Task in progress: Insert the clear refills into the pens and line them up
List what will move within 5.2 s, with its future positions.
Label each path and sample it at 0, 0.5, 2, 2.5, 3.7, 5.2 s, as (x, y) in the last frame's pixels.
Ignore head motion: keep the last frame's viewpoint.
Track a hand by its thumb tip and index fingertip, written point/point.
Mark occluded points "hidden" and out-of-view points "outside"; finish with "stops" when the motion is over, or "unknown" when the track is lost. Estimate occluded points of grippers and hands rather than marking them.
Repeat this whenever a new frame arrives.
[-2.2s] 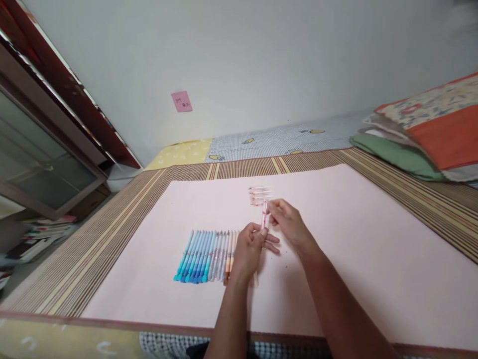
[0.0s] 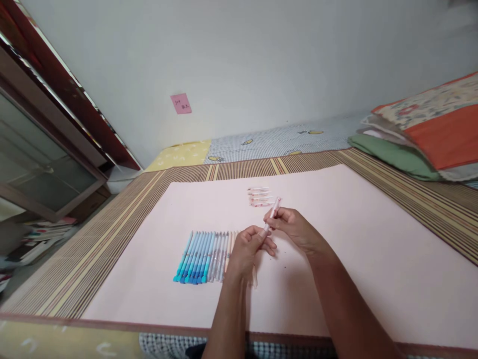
pink pen: (271, 217) (268, 213) (252, 216) (244, 226) (257, 214) (269, 258)
left hand: (266, 228)/(271, 237) (250, 220)/(259, 226) (190, 221)/(210, 202) (185, 220)/(206, 201) (192, 217)/(212, 203) (203, 224)/(206, 224)
right hand: (266, 220)/(267, 221) (264, 212)/(263, 214) (240, 223)/(242, 228) (232, 236)/(231, 244) (251, 211)/(253, 218) (271, 252)/(261, 249)

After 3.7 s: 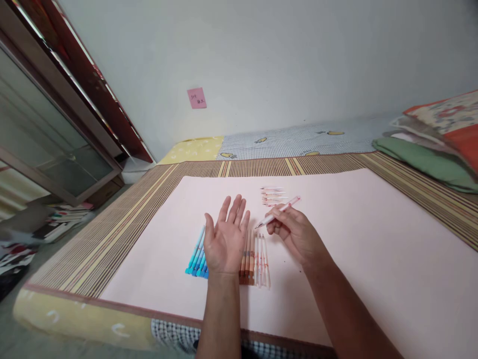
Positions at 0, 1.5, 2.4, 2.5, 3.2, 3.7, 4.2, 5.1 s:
pink pen: (277, 212) (283, 258) (274, 256) (272, 261) (269, 259) stops
left hand: (210, 210)/(230, 198) (218, 218)/(221, 219) outside outside outside outside outside outside
right hand: (272, 209)/(272, 216) (286, 253)/(274, 249) (273, 261)/(269, 264) (276, 261)/(270, 263) (279, 267)/(267, 262) (276, 281)/(269, 271) (272, 284)/(267, 277) (271, 283)/(268, 280)

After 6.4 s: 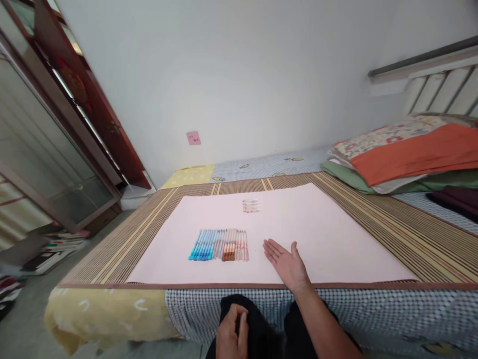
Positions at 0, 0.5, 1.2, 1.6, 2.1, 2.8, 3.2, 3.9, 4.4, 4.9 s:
translucent pink pen barrel: (250, 209) (250, 209) (250, 209) (249, 210) (248, 212) (251, 221) (259, 227) (259, 226) (258, 228) (262, 231)
clear pen refill: hidden hidden hidden hidden hidden (251, 225) (258, 230) (258, 229) (263, 229) (266, 231)
left hand: (244, 312)/(248, 318) (229, 279)/(232, 288) (230, 216)/(230, 217) (222, 215)/(223, 217) (218, 216)/(220, 218) (221, 216)/(223, 217) (226, 216)/(227, 217) (235, 214)/(235, 217) (252, 223)/(254, 219) (256, 233)/(261, 231)
right hand: (294, 238)/(270, 240) (300, 240)/(297, 240) (272, 227)/(271, 229) (255, 211)/(251, 210) (253, 215)/(252, 213) (258, 222)/(257, 224) (269, 228)/(264, 228) (269, 226)/(267, 229) (276, 228)/(273, 230) (276, 229)/(271, 230)

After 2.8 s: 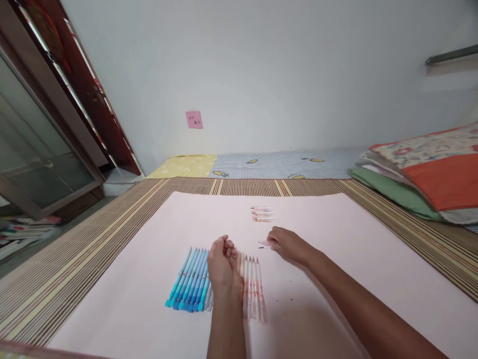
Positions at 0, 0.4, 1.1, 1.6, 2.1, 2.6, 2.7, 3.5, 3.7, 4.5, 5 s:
translucent pink pen barrel: (264, 242) (278, 254) (278, 253) (277, 256) (278, 257) (271, 244) (270, 244) (267, 247) (272, 248) (277, 252) (279, 256)
clear pen refill: (265, 247) (277, 259) (277, 259) (285, 260) (288, 263) (284, 260) (284, 260) (308, 226) (308, 228) (316, 235) (311, 239)
pink patterned pen top: hidden (287, 263) (307, 272) stops
left hand: (225, 237)/(226, 238) (232, 237)/(233, 238) (248, 237)/(246, 240) (272, 252)/(275, 247) (273, 263)/(280, 262) (278, 245)/(276, 243) (278, 244)/(274, 241) (271, 245)/(276, 247) (275, 246)/(282, 252) (280, 249)/(287, 257) (283, 250)/(289, 260)
right hand: (275, 245)/(274, 248) (294, 259)/(286, 258) (295, 256)/(291, 260) (306, 261)/(302, 266) (304, 261)/(297, 262) (300, 262)/(295, 261) (299, 262)/(294, 261) (331, 223)/(324, 227) (332, 222)/(327, 227) (337, 221)/(332, 225) (325, 222)/(323, 228)

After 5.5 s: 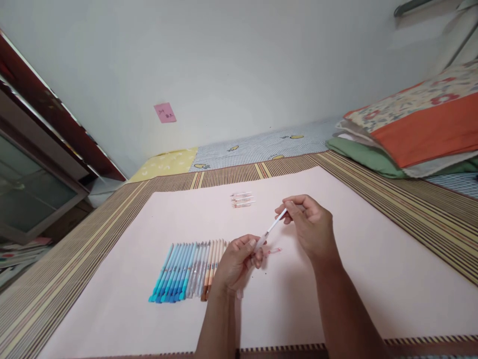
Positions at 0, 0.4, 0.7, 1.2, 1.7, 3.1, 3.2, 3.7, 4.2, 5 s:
translucent pink pen barrel: (260, 243) (262, 244) (263, 244) (248, 235) (240, 234) (259, 235) (257, 237) (258, 235) (254, 235) (262, 233)
clear pen refill: (276, 221) (272, 226) (267, 231) (246, 218) (237, 217) (263, 228) hidden hidden hidden hidden
pink patterned pen top: (273, 251) (273, 251) (273, 251) (273, 251) (259, 244) (270, 214) (268, 214) (263, 214) (254, 217) (270, 211)
left hand: (256, 239)/(264, 245) (261, 240)/(269, 244) (262, 243)/(268, 246) (251, 237)/(252, 233) (244, 232)/(243, 230) (256, 235)/(264, 239) (255, 235)/(266, 241) (254, 236)/(265, 242) (262, 238)/(251, 241) (257, 233)/(264, 246)
right hand: (286, 200)/(283, 203) (276, 206)/(274, 209) (266, 213)/(269, 221) (269, 221)/(265, 216) (270, 245)/(269, 245) (269, 214)/(268, 212) (269, 215)/(267, 213) (262, 225)/(260, 224) (250, 231)/(256, 230) (261, 220)/(268, 223)

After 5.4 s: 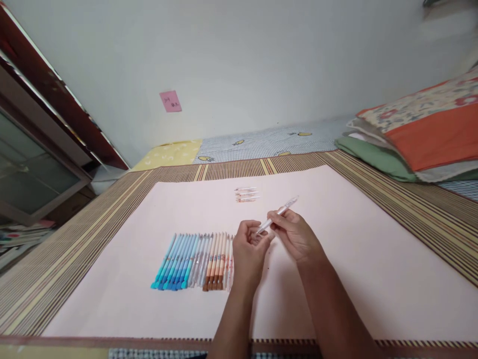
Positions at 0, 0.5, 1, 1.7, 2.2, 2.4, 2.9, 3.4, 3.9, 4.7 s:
translucent pink pen barrel: (265, 225) (264, 225) (263, 225) (263, 223) (263, 221) (259, 221) (259, 220) (263, 221) (241, 223) (250, 252)
pink patterned pen top: (287, 205) (285, 205) (285, 205) (281, 203) (282, 206) (279, 203) (276, 204) (279, 207) (260, 225) (257, 278)
left hand: (269, 230)/(263, 229) (264, 230)/(262, 233) (264, 230)/(262, 234) (262, 229)/(261, 235) (260, 227)/(258, 230) (258, 224)/(255, 230) (257, 224)/(255, 231) (262, 224)/(257, 232) (239, 220)/(235, 229) (216, 221)/(216, 222)
right hand: (269, 212)/(274, 216) (270, 209)/(271, 215) (268, 211)/(269, 216) (270, 208)/(267, 214) (267, 206)/(271, 220) (269, 204)/(270, 210) (276, 202)/(280, 193) (284, 199)/(287, 189) (262, 222)/(264, 224) (249, 263)/(252, 253)

